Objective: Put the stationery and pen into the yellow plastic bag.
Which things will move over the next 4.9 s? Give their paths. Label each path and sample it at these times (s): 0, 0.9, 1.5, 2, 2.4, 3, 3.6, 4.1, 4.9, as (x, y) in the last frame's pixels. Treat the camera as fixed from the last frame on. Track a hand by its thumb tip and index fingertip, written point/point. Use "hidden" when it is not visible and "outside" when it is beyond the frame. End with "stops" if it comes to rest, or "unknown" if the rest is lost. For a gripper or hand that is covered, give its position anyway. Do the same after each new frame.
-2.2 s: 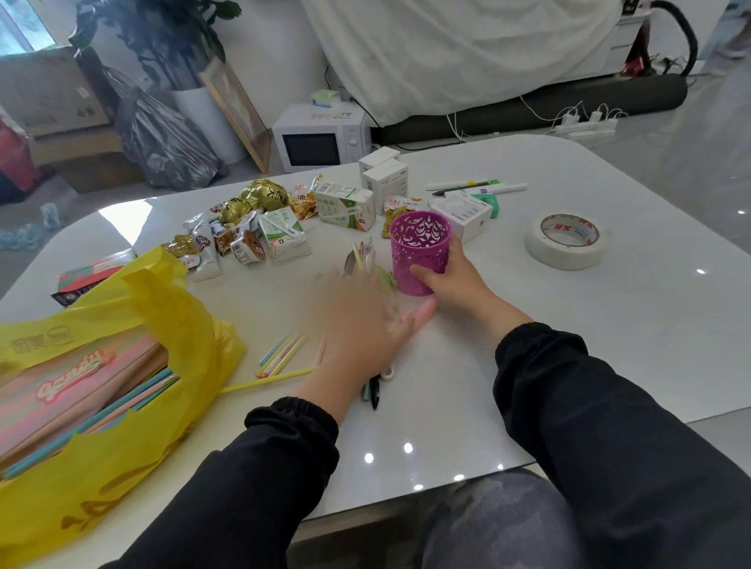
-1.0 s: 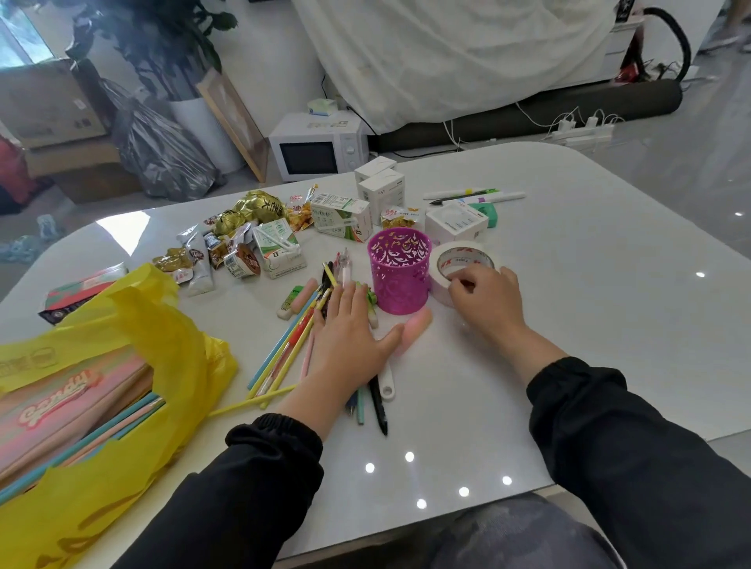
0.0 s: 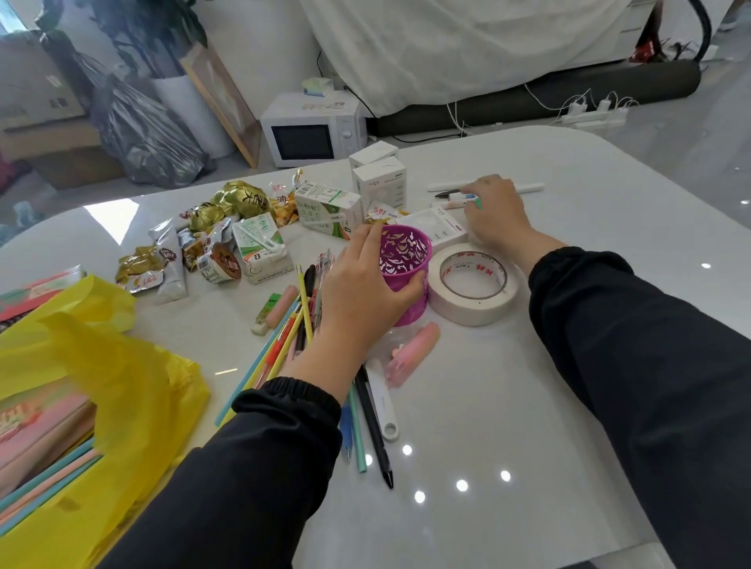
green pencil sharpener: (475, 202) (530, 266) (555, 296) (570, 300) stops
white marker with purple band: (526, 189) (555, 207) (497, 241) (516, 256) (539, 274) (616, 336) (616, 336) (493, 274) (371, 213)
black and green pen: (451, 194) (478, 200) (503, 229) (492, 221) (447, 154) (299, 286) (322, 308) stops
white marker with blue band: (446, 187) (467, 211) (459, 198) (450, 184) (441, 169) (308, 298) (318, 299) (325, 299) (325, 299)
left hand: (423, 267)/(377, 219) (424, 265)/(377, 222) (428, 273)/(384, 225) (420, 269)/(375, 218) (386, 286)/(361, 202) (276, 353)/(270, 306) (377, 334)/(345, 289) (375, 336)/(351, 291) (346, 337)/(326, 294)
right hand: (471, 198)/(463, 187) (481, 213)/(492, 199) (513, 241)/(520, 235) (505, 241)/(515, 240) (462, 184)/(471, 179) (327, 309)/(322, 271) (495, 237)/(490, 226) (539, 258)/(531, 258) (388, 211)/(392, 212)

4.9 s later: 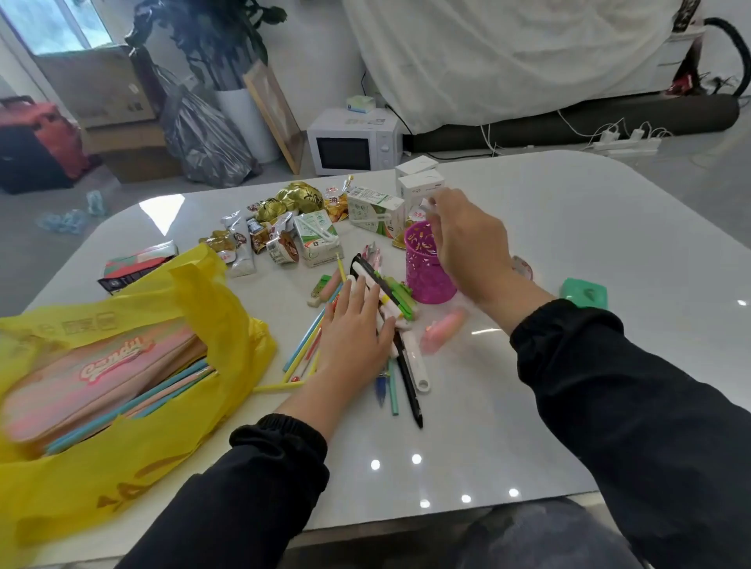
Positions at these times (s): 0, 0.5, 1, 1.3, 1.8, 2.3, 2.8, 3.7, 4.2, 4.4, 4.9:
white marker with purple band: (427, 206) (339, 305) (315, 341) (359, 350) (359, 350) (359, 350) (359, 350) hidden hidden hidden hidden
black and green pen: (384, 286) (384, 286) (384, 286) (384, 286) (384, 286) (347, 273) (270, 288) (45, 332) hidden hidden hidden
white marker with blue band: (368, 282) (368, 282) (368, 282) (368, 282) (368, 282) (372, 282) (369, 268) (45, 307) (75, 420) (58, 444) (65, 441)
left hand: (389, 311)/(374, 276) (306, 349)/(315, 326) (293, 375)/(293, 351) (299, 379)/(299, 350) (347, 364)/(330, 329) (346, 357)/(326, 326) (334, 354)/(324, 318) (88, 426)/(104, 420) (98, 457)/(103, 471) (81, 442)/(40, 492) (108, 401)/(125, 394)
right hand: (434, 210)/(437, 210) (355, 308)/(343, 304) (330, 335)/(319, 332) (334, 319)/(327, 307) (363, 313)/(386, 286) (381, 307)/(395, 285) (399, 292)/(398, 284) (110, 332)/(123, 334) (148, 397)/(151, 382) (128, 407)/(133, 390) (142, 360)/(151, 347)

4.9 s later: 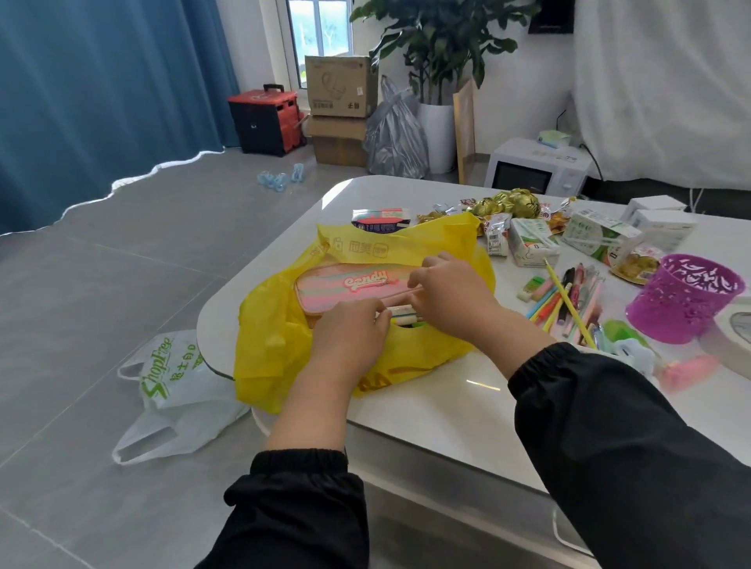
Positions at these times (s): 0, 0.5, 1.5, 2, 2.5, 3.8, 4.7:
white marker with purple band: hidden hidden (551, 313) (553, 301) (576, 269) (646, 318) (653, 312)
yellow pencil: (625, 368) (625, 368) (625, 368) (591, 318) (585, 309) (661, 356) (660, 333)
left hand: (386, 305)/(387, 307) (454, 314)/(429, 291) (474, 319)/(445, 294) (471, 315)/(445, 293) (481, 313)/(456, 284) (532, 334)/(523, 322) (523, 338)/(529, 331)
right hand: (409, 286)/(409, 280) (507, 293)/(516, 277) (545, 328)/(553, 330) (556, 309)/(559, 325) (555, 290)/(580, 294) (617, 341)/(606, 344) (607, 296)/(598, 326)

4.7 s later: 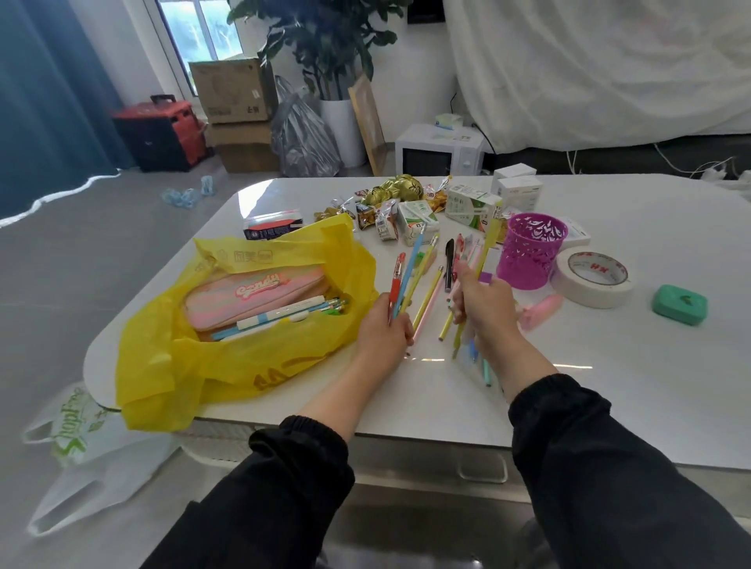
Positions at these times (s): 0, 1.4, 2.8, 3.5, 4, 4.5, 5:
white marker with purple band: (489, 267) (255, 227) (288, 310) stops
long black pen: (498, 363) (498, 363) (498, 363) (499, 357) (508, 356) (496, 320) (513, 311)
yellow pencil: (474, 285) (238, 218) (229, 332) stops
bunch of blue, red and yellow pencils: (405, 277) (279, 317) hidden hidden hidden hidden hidden
bunch of yellow and pink pencils: (427, 302) (427, 302) (427, 302) (432, 292) (428, 306) (425, 298) (453, 278)
left hand: (401, 311)/(405, 303) (246, 323)/(246, 317) (417, 327)/(417, 289) (410, 327)/(413, 315) (419, 338)/(402, 322) (410, 329)/(402, 325) (428, 304)/(427, 305)
right hand: (458, 260)/(453, 287) (233, 235)/(247, 260) (450, 310)/(465, 280) (499, 333)/(517, 331) (505, 340)/(514, 332) (514, 344)/(522, 327) (529, 336)/(550, 307)

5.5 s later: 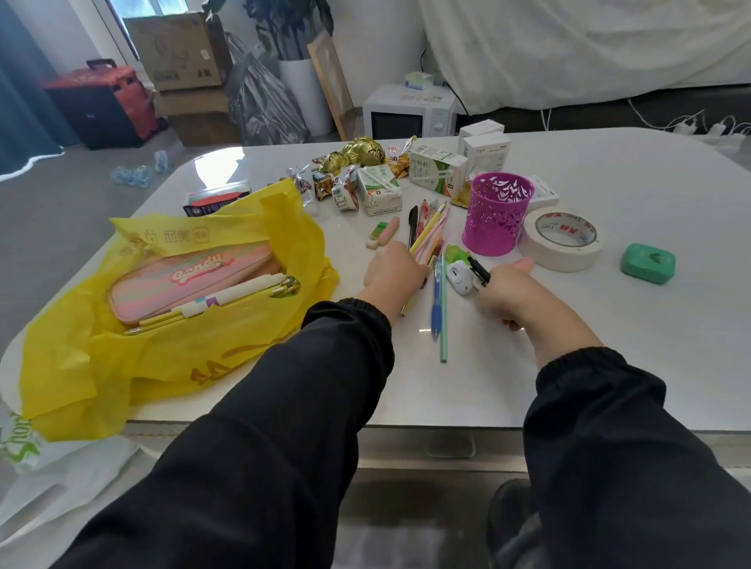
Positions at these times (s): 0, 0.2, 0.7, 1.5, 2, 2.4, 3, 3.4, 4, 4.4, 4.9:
long black pen: (479, 272) (474, 276) (465, 279) (451, 270) (335, 223) (293, 205) (222, 184) (170, 252) hidden hidden hidden
white utility knife: (462, 278) (460, 280) (456, 286) (383, 233) (325, 192) (278, 178) (209, 157) hidden hidden hidden (196, 308)
bunch of yellow and pink pencils: (427, 232) (428, 238) (416, 256) (370, 226) (227, 226) (224, 257) (271, 278) (254, 284) (230, 293) (214, 298) (214, 298)
yellow pencil: (407, 305) (407, 305) (378, 312) (383, 316) stops
left hand: (429, 264)/(408, 267) (425, 275)/(411, 275) (406, 287)/(381, 288) (342, 268)/(355, 273) (153, 264)/(167, 273) (136, 279)/(157, 280) (214, 297)/(211, 286) (157, 329)/(146, 310) (158, 312)/(150, 302) (258, 266)/(249, 241) (372, 299)/(373, 259)
right hand: (497, 300)/(511, 266) (494, 303)/(500, 275) (484, 303)/(485, 284) (464, 291)/(464, 293) (322, 235)/(326, 240) (275, 176)/(269, 195) (205, 158)/(202, 172) (178, 263)/(179, 268) (189, 289)/(195, 265) (279, 232)/(290, 199) (410, 280)/(429, 257)

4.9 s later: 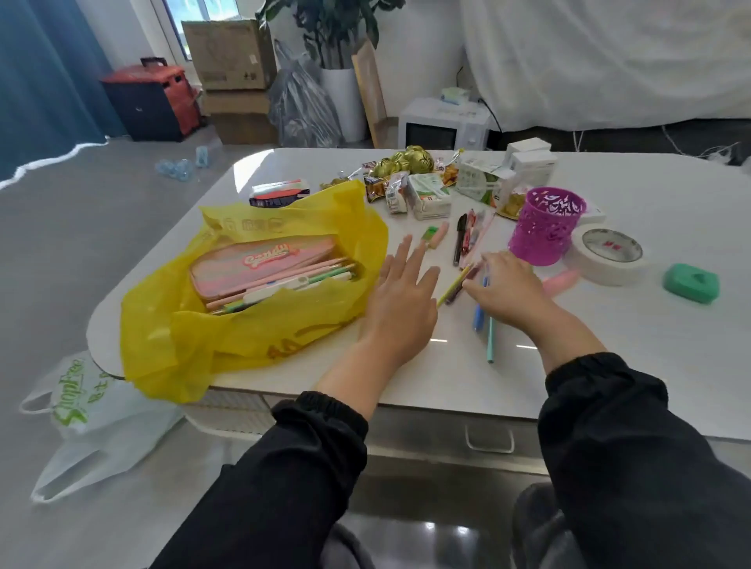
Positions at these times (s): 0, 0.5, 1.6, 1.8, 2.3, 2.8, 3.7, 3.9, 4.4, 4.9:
blue pen: (480, 312) (480, 312) (480, 312) (480, 312) (493, 324) (506, 336) (476, 231) (470, 213) (522, 325) (567, 337)
teal pencil: (490, 338) (490, 338) (490, 338) (490, 338) (498, 317) (491, 294) (446, 206) (453, 207) (479, 266) (534, 261)
yellow pencil: (454, 286) (440, 287) (444, 288) (436, 291) (428, 290) (429, 249) (406, 256) (405, 257) (413, 268) (449, 279)
dark red pen: (460, 287) (460, 287) (439, 298) (432, 301) (428, 302) (416, 271) (401, 273) (400, 274) (405, 281) hidden
short black pen: (459, 238) (459, 238) (459, 238) (459, 238) (459, 238) (459, 238) (459, 243) (469, 250) (460, 315) (469, 317)
red pen: (468, 232) (468, 232) (468, 232) (468, 232) (468, 232) (468, 232) (475, 254) (477, 259) (468, 317) (474, 300)
pink pencil: (479, 238) (479, 238) (479, 238) (479, 238) (479, 238) (479, 238) (464, 259) (482, 267) (479, 333) (514, 319)
left hand: (433, 295)/(435, 258) (400, 297)/(407, 291) (424, 300)/(420, 291) (413, 314)/(407, 302) (401, 317)/(394, 306) (396, 306)/(396, 291) (388, 295)/(392, 286) (392, 290)/(390, 289) (391, 305)/(390, 294) (450, 296)/(433, 293)
right hand: (465, 281)/(481, 261) (486, 281)/(470, 270) (512, 294)/(516, 304) (487, 287)/(496, 299) (497, 301)/(489, 295) (482, 283)/(489, 278) (459, 229)/(472, 235) (462, 239)/(481, 237) (455, 308)/(480, 306) (505, 299)/(504, 309)

